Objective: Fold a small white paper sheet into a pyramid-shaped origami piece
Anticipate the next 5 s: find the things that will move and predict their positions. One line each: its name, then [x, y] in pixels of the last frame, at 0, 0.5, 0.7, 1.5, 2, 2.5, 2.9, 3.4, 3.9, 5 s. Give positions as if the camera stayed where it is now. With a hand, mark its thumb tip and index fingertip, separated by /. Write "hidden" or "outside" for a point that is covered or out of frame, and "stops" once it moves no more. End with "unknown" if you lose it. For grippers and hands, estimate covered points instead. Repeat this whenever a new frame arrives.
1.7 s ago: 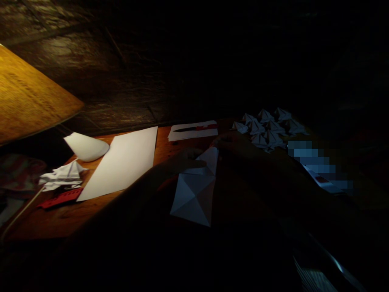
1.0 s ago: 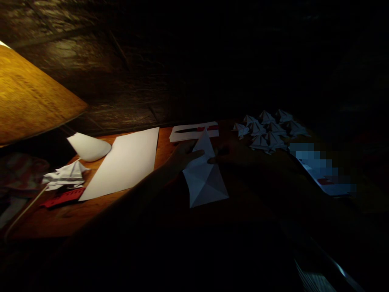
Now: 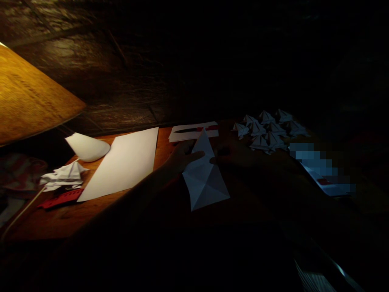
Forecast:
creased white origami paper: [205, 175] [204, 175] [204, 176] [205, 171] [205, 174] [204, 177] [205, 181] [212, 177] stops
left hand: [207, 154]/[203, 150] [207, 154]/[203, 149] [207, 155]/[203, 150] [202, 146]/[200, 149] [205, 150]/[201, 153] [208, 154]/[201, 156] [209, 157]/[204, 156] [214, 181]/[225, 168] unknown
right hand: [208, 163]/[218, 163] [207, 162]/[217, 164] [207, 162]/[219, 164] [210, 157]/[218, 161] [209, 160]/[216, 163] [209, 148]/[214, 153] [213, 146]/[216, 143] [222, 146]/[221, 144] [222, 148]/[221, 142] [221, 144]/[220, 144]

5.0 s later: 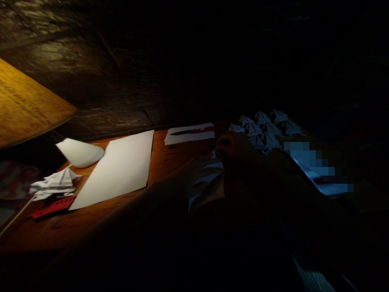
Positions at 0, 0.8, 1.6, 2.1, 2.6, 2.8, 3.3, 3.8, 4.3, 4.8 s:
right hand: [218, 145]/[217, 146] [218, 146]/[216, 146] [226, 144]/[216, 147] [224, 150]/[214, 151] [226, 148]/[214, 147] [227, 145]/[216, 145] [227, 147]/[215, 148] [227, 146]/[214, 145] [217, 150]/[218, 152] [217, 154]/[217, 152]

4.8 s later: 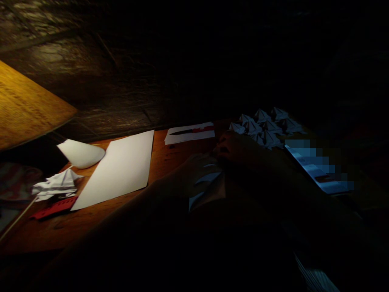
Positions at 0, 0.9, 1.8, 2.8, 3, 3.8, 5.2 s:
left hand: [208, 183]/[223, 171] [206, 183]/[222, 171] [207, 186]/[222, 172] [207, 186]/[222, 173] [213, 183]/[218, 171] [206, 184]/[217, 160] [203, 186]/[214, 156]
right hand: [217, 153]/[217, 151] [215, 153]/[213, 153] [220, 151]/[214, 152] [220, 155]/[216, 152] [222, 158]/[217, 153] [220, 163]/[216, 153] [219, 168]/[214, 153]

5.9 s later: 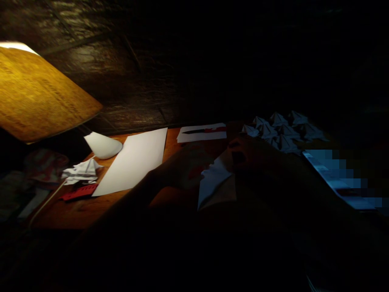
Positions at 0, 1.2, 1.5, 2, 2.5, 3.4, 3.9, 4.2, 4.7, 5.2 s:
creased white origami paper: [218, 182] [222, 183] [225, 185] stops
left hand: [204, 175]/[212, 169] [212, 169]/[220, 163] [213, 174]/[223, 161] [216, 174]/[222, 162] [218, 173]/[222, 160] [224, 169]/[223, 153] [223, 170]/[221, 158] [222, 173]/[217, 166] [219, 172]/[219, 165] [215, 168]/[217, 158]

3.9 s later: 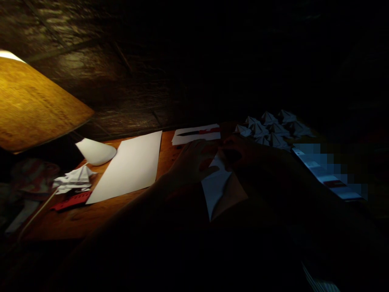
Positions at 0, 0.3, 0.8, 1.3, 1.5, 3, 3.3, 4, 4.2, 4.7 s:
left hand: [218, 170]/[216, 159] [217, 172]/[212, 166] [214, 172]/[214, 165] [210, 168]/[211, 159] [211, 172]/[210, 169] unknown

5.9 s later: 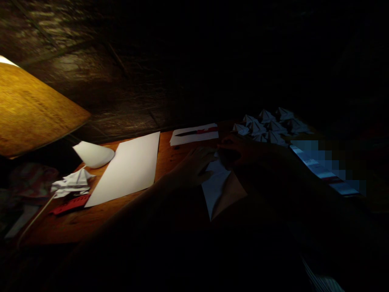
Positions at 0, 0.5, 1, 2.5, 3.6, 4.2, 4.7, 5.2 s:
creased white origami paper: [221, 185] [220, 185] [223, 186] [223, 185] [215, 181] [206, 168] [209, 166] [212, 171]
left hand: [211, 173]/[219, 161] [212, 172]/[215, 165] [212, 172]/[215, 165] [203, 169]/[208, 167] [215, 178]/[216, 149] [196, 155]/[199, 148] [203, 151]/[197, 145] unknown
right hand: [228, 169]/[216, 147] [227, 170]/[214, 146] [227, 170]/[214, 150] [227, 169]/[215, 148] [219, 161]/[213, 146] [219, 162]/[215, 129] [215, 154]/[210, 155] [216, 154]/[204, 148]

